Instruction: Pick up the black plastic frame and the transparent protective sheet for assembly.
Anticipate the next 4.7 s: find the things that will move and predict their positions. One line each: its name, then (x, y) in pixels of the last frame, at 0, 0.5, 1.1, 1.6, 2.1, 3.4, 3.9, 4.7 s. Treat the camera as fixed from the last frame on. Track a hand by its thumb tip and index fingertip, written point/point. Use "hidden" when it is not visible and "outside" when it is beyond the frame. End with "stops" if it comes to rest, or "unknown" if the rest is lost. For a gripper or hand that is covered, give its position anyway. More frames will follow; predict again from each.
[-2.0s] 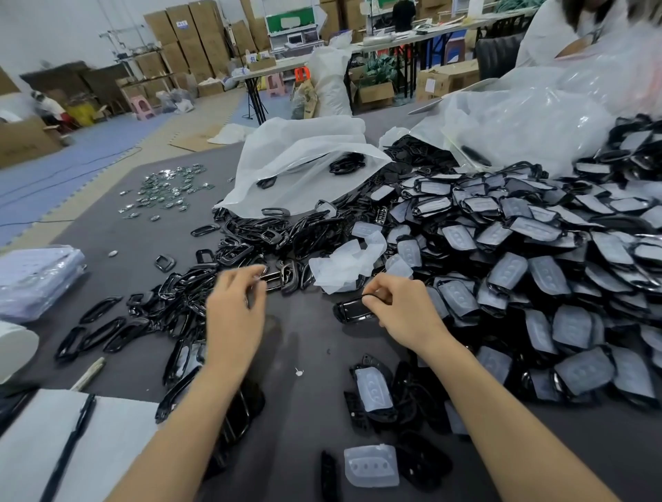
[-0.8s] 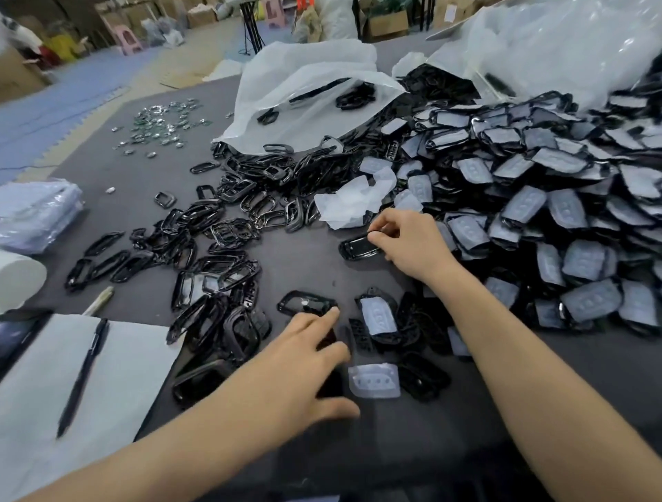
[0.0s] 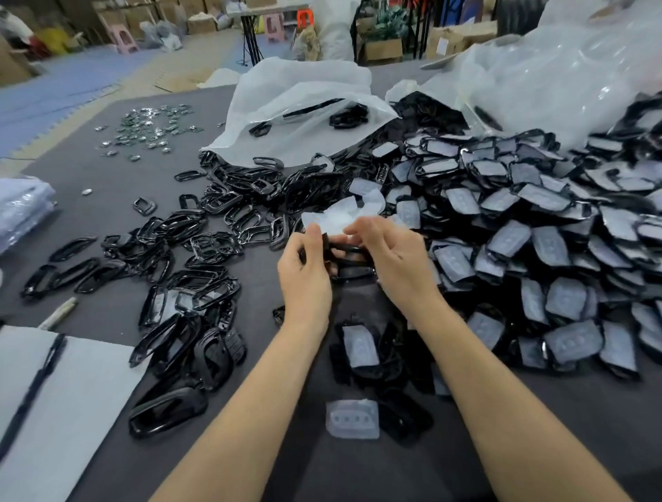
glossy black plastic frame: (348, 254) (339, 249) (346, 229) (340, 234) (342, 238) (347, 251) (352, 252) (344, 251)
black button insert: (325, 246) (344, 240) (374, 225) (354, 217) (353, 225) (355, 227) (358, 228) (347, 233)
left hand: (314, 221)/(325, 254) (331, 225)/(337, 245) (329, 236)/(330, 217) (330, 238)/(335, 222) (340, 237)/(343, 228) (344, 233)/(348, 235) (352, 235)/(355, 236) (341, 233)/(345, 238)
right hand: (348, 218)/(346, 239) (330, 248)/(330, 240) (379, 211)/(382, 220) (364, 228)/(367, 215) (361, 236)/(364, 216) (368, 224)/(361, 238) (366, 223)/(361, 240) (352, 247)/(353, 237)

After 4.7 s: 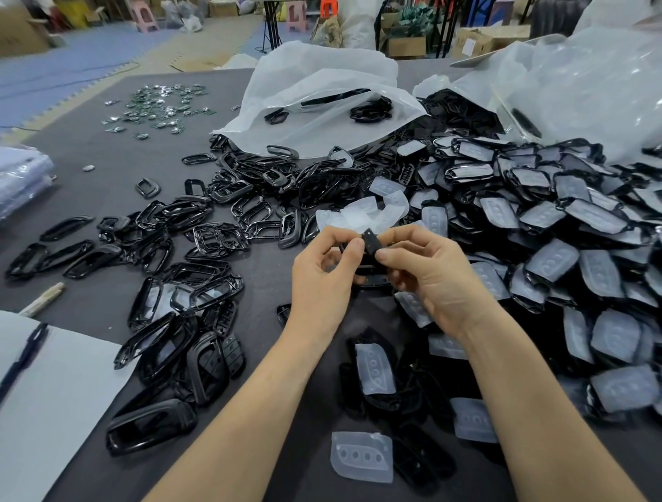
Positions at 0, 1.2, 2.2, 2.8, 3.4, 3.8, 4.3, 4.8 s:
glossy black plastic frame: (364, 261) (382, 239) (385, 239) (381, 223) (332, 221) (328, 241) (353, 240) (377, 260)
black button insert: (370, 242) (386, 235) (387, 235) (381, 221) (334, 219) (330, 239) (355, 238) (379, 258)
transparent protective sheet: (418, 234) (418, 234) (418, 234) (418, 234) (418, 234) (418, 232) (424, 229) (403, 229)
left hand: (361, 240)/(367, 247) (370, 249)/(372, 232) (369, 240)/(372, 225) (345, 219)/(396, 244) (327, 237)/(343, 220) (332, 247)/(345, 226) (355, 251)/(368, 228) (373, 269)/(394, 247)
right hand: (373, 257)/(376, 246) (417, 228)/(402, 231) (406, 225)/(399, 231) (415, 224)/(414, 220) (410, 244)/(400, 246) (402, 255)/(396, 257) (431, 232)/(429, 222) (396, 238)/(405, 219)

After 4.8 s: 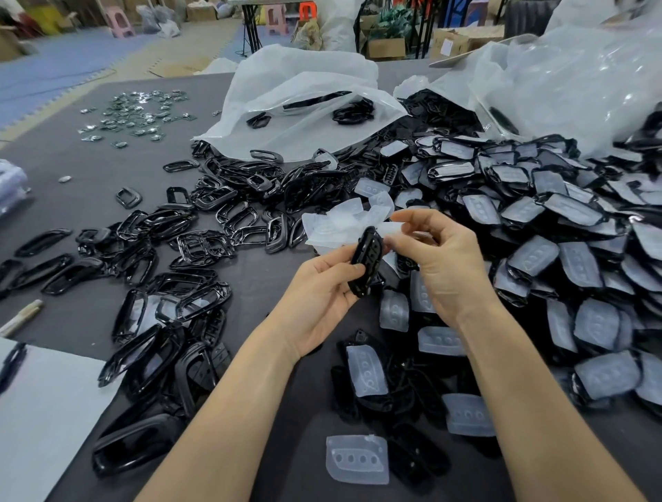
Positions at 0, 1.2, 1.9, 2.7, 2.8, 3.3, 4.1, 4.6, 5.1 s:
glossy black plastic frame: (365, 261) (373, 277) (364, 255) (360, 257) (360, 257) (368, 251) (361, 268) stops
black button insert: (367, 259) (375, 275) (367, 252) (362, 255) (362, 255) (369, 250) (362, 266) stops
transparent protective sheet: (389, 230) (381, 244) (391, 250) (384, 260) (384, 260) (391, 238) (387, 249) (384, 239) (382, 250)
left hand: (362, 270)/(382, 247) (371, 284)/(382, 240) (361, 258)/(353, 200) (368, 254)/(364, 221) (367, 255)/(368, 223) (371, 258)/(365, 238) (359, 263)/(368, 255) (357, 262)/(363, 247) (356, 261)/(363, 246)
right hand: (383, 238)/(391, 219) (398, 233)/(403, 235) (390, 225)/(379, 235) (373, 237)/(366, 251) (373, 237)/(364, 252) (378, 238)/(379, 243) (386, 228)/(383, 230) (394, 231)/(398, 212) (392, 245)/(382, 226)

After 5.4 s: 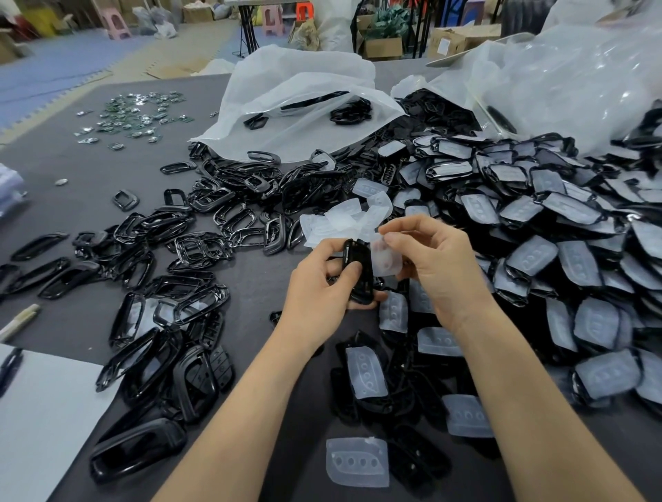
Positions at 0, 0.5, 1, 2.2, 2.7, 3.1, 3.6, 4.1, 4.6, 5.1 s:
transparent protective sheet: (386, 257) (380, 252) (370, 260) (357, 265) (359, 270) (367, 270) (366, 265) (366, 267) (368, 272) (368, 272)
left hand: (356, 265)/(362, 249) (350, 256)/(359, 243) (348, 258)/(354, 245) (366, 256)/(366, 244) (364, 261)/(369, 246) (364, 259)/(373, 244) (361, 257)/(369, 241) (356, 256)/(364, 234) (356, 269)/(369, 238) (369, 263)/(375, 240)
right hand: (384, 236)/(380, 234) (383, 238)/(383, 229) (376, 247)/(367, 242) (371, 252)/(366, 246) (360, 252)/(362, 250) (362, 251)/(371, 248) (366, 247)/(370, 247) (373, 253)/(366, 243) (362, 254)/(368, 250) (367, 258)/(371, 249)

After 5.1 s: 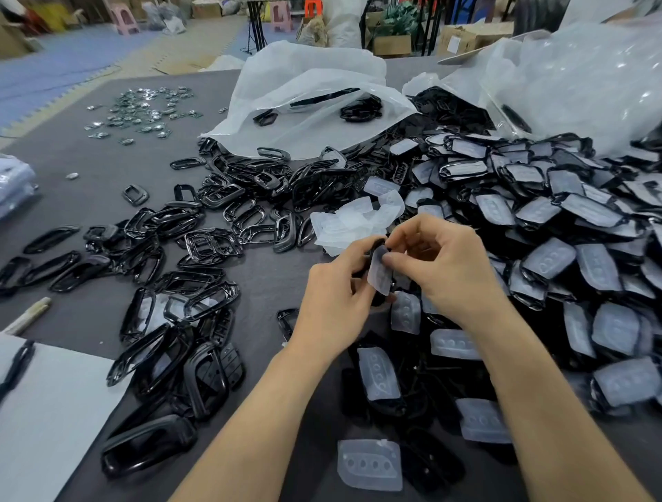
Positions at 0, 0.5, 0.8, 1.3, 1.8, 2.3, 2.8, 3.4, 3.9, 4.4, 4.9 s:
glossy black plastic frame: (376, 272) (381, 271) (378, 268) (373, 269) (375, 268) (377, 269) (374, 271) (368, 268) (355, 250) (367, 258) (372, 259)
transparent protective sheet: (380, 271) (383, 264) (378, 259) (373, 263) (374, 263) (372, 255) (371, 257) (380, 257) (354, 278) (376, 260) (383, 262)
left hand: (381, 262)/(388, 239) (377, 263)/(397, 233) (368, 251)/(388, 229) (368, 246)/(367, 253) (368, 248)/(364, 256) (366, 236)/(365, 250) (363, 238)/(361, 248) (362, 256)/(368, 225) (375, 246)/(370, 231) (368, 253)/(379, 235) (377, 263)/(392, 242)
right hand: (379, 257)/(384, 248) (380, 253)/(393, 246) (384, 251)/(387, 247) (383, 248)/(384, 256) (390, 245)/(389, 239) (391, 252)/(380, 246) (374, 248)/(378, 250) (388, 242)/(385, 242) (367, 261)/(361, 256) (379, 243)/(380, 241) (382, 250)/(397, 237)

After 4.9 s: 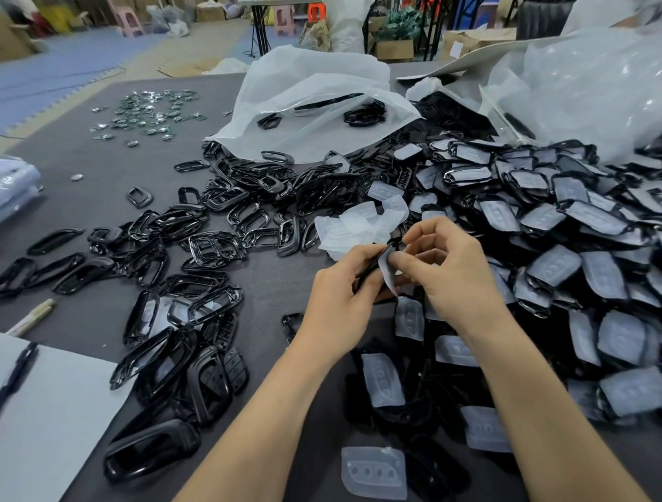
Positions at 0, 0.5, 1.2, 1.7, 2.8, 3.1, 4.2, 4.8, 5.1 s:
glossy black plastic frame: (376, 266) (381, 274) (382, 275) (389, 267) (386, 268) (395, 272) (393, 264) (396, 263) (395, 257)
left hand: (381, 270)/(396, 249) (376, 265)/(396, 258) (375, 256)/(394, 260) (378, 254)/(386, 254) (382, 260)/(389, 247) (409, 279)/(412, 228) (379, 261)/(398, 258) (378, 258)/(399, 256) (377, 256)/(396, 252)
right hand: (386, 257)/(402, 244) (387, 262)/(386, 252) (380, 247)/(388, 250) (398, 239)/(401, 245) (395, 237)/(400, 247) (409, 246)/(413, 248) (409, 235)/(401, 248) (411, 234)/(399, 252) (412, 227)/(410, 246)

